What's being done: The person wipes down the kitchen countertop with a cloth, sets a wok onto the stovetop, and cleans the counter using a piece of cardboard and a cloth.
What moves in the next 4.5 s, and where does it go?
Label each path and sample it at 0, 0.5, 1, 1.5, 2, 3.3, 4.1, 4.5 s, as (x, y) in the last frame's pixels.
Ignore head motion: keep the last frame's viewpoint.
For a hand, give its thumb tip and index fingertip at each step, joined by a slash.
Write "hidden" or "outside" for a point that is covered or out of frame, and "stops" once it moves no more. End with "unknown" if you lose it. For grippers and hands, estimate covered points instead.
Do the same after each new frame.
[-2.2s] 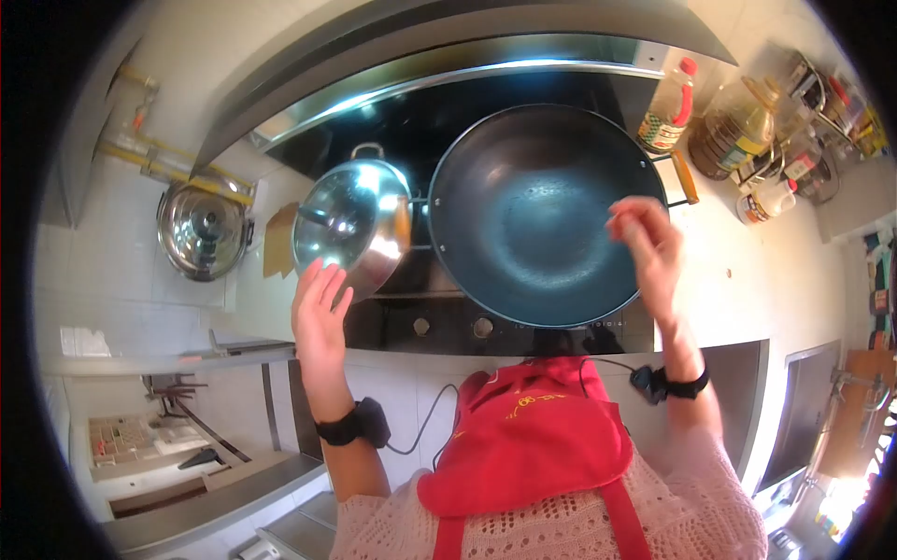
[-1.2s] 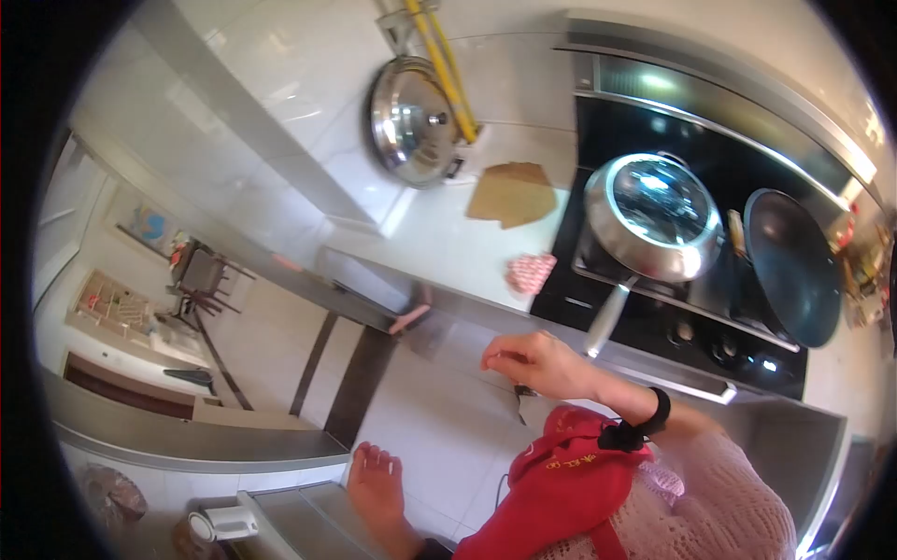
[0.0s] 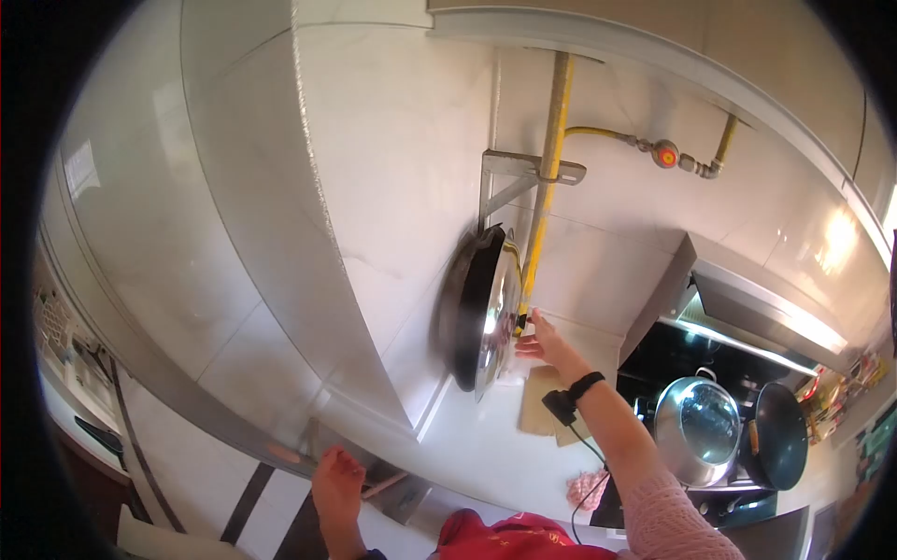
round stainless steel lid: (499, 319) (521, 347) (715, 465) (799, 505) (792, 446) (780, 437) stops
brown cardboard piece: (542, 403) (542, 403) (542, 403) (542, 403) (542, 403) (542, 403) (542, 403) (566, 397)
left hand: (332, 451)/(336, 448) (366, 419)/(378, 423) (507, 395)/(514, 403) (645, 422)/(645, 428) (656, 448)/(656, 453) (609, 446)/(612, 452) (472, 386)/(477, 391) (429, 393)/(437, 398)
right hand: (531, 309)/(523, 324) (539, 342)/(532, 348) (731, 476)/(720, 478) (821, 502)/(817, 507) (807, 433)/(811, 439) (802, 404)/(798, 401) (615, 443)/(612, 441) (586, 423)/(585, 427)

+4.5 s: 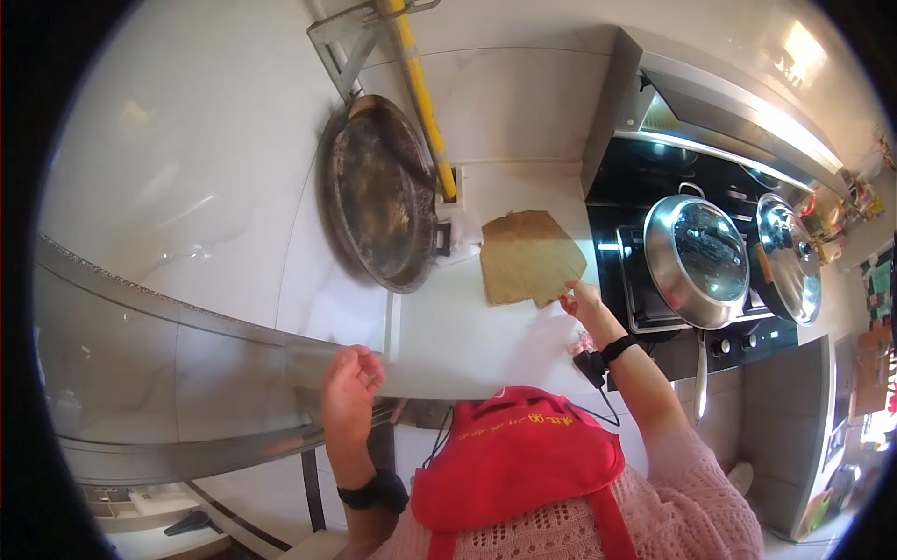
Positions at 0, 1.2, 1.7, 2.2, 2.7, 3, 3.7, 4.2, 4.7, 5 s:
brown cardboard piece: (531, 258) (548, 362) (609, 462) (687, 515) (740, 530) (759, 532) (783, 506) (782, 502) (784, 500) (788, 490)
left hand: (348, 353)/(362, 352) (371, 382)/(381, 383) (444, 489)/(451, 486) (662, 506)/(662, 507) (799, 437)/(798, 439) (823, 430)/(822, 433) (851, 411)/(849, 412) stops
right hand: (566, 280)/(566, 284) (598, 391)/(595, 389) (631, 481)/(629, 477) (670, 538)/(670, 536) (718, 551)/(716, 555) (741, 551)/(740, 550) (776, 512)/(775, 511) (779, 505)/(778, 505) stops

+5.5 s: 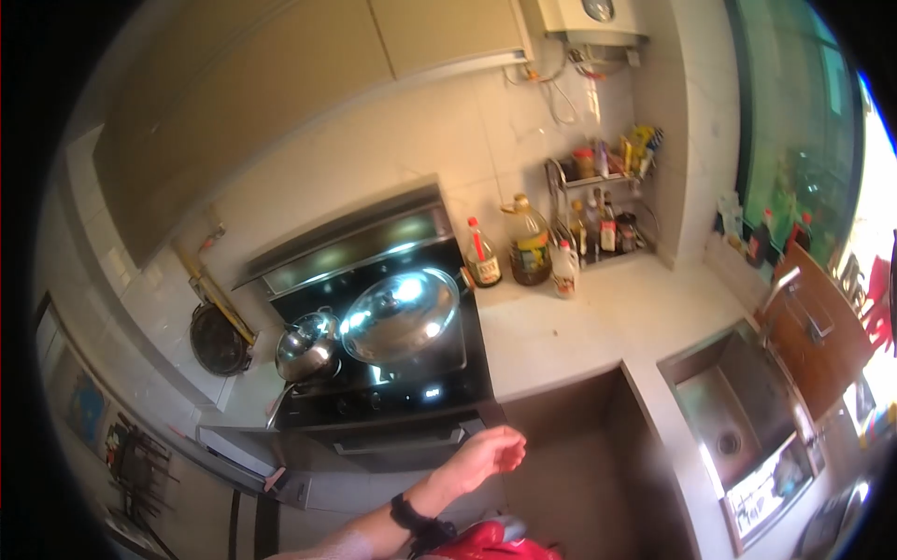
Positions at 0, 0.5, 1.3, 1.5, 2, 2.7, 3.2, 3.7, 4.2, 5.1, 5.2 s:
brown cardboard piece: outside (594, 536) (241, 464) (218, 469) (198, 436) (234, 400) (239, 396) (243, 395) (263, 385) (250, 396) (250, 395)
pink checkered cloth: (269, 413) (269, 413) (269, 413) (269, 413) (269, 413) (262, 393) (233, 391) (237, 403) (257, 374) (244, 386) (238, 395)

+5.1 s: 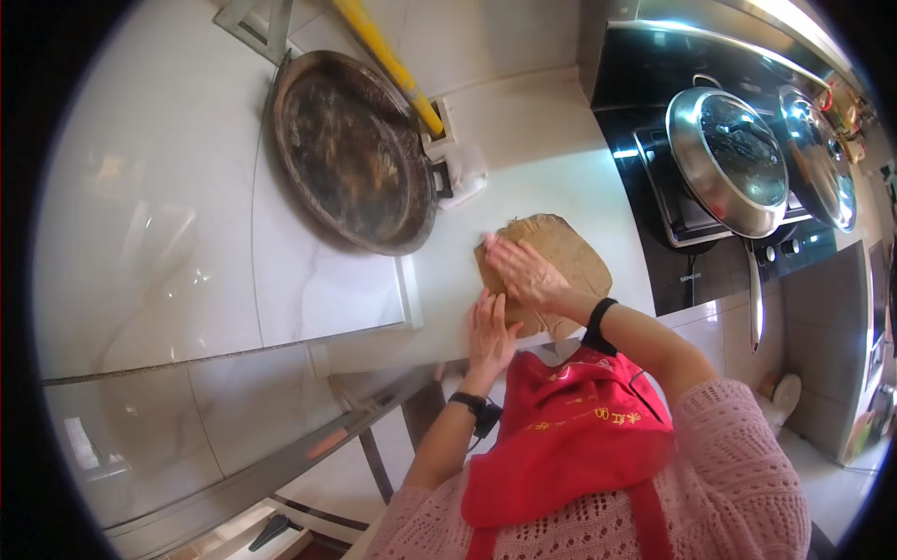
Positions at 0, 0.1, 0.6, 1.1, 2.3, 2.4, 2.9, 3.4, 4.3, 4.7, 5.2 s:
brown cardboard piece: (544, 273) (543, 271) (544, 272) (544, 273) (539, 271) (539, 272) (550, 274) (545, 274) (519, 270) (400, 382) (434, 374)
pink checkered cloth: (498, 251) (491, 281) (499, 293) (507, 263) (565, 254) (546, 240) (515, 302) (620, 261) (623, 255) (512, 306) (527, 261)
left hand: (517, 324)/(502, 294) (517, 324)/(495, 292) (518, 323)/(491, 291) (519, 323)/(502, 289) (523, 323)/(510, 288) (524, 323)/(501, 285) (532, 334)/(512, 286) (526, 325)/(522, 290) (471, 320)/(467, 302) (370, 404)/(357, 385) (405, 415)/(393, 395)
right hand: (508, 286)/(491, 255) (514, 309)/(489, 282) (524, 327)/(499, 296) (519, 287)/(504, 255) (568, 269)/(567, 234) (545, 257)/(546, 223) (526, 335)/(500, 314) (623, 281)/(616, 255) (628, 264)/(631, 248) (535, 322)/(519, 308) (533, 281)/(524, 252)

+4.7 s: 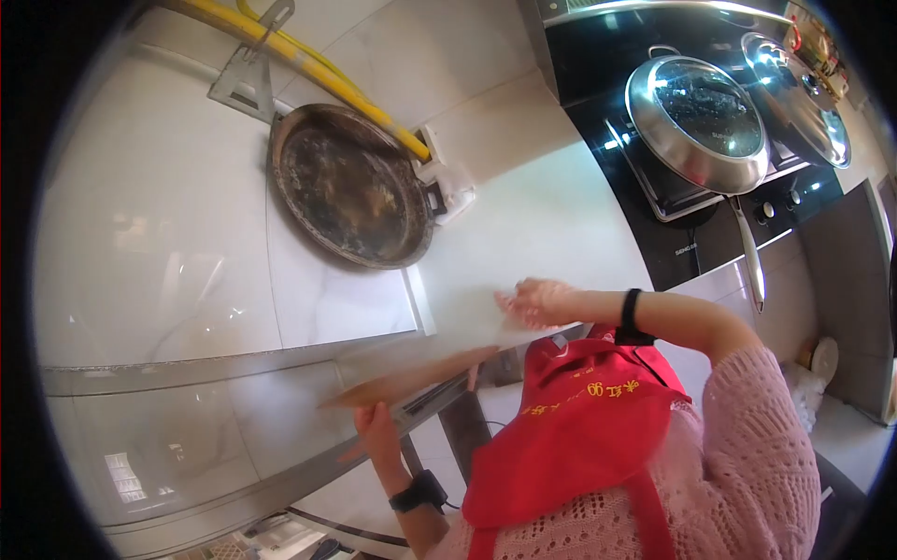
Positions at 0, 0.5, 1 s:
brown cardboard piece: (411, 379) (444, 373) (471, 326)
pink checkered cloth: (510, 302) (519, 259) (628, 253)
left hand: (384, 401)/(373, 385) (419, 411)/(409, 395) (438, 367)/(436, 353)
right hand: (533, 315)/(515, 303) (527, 277)/(513, 252) (630, 269)/(628, 241)

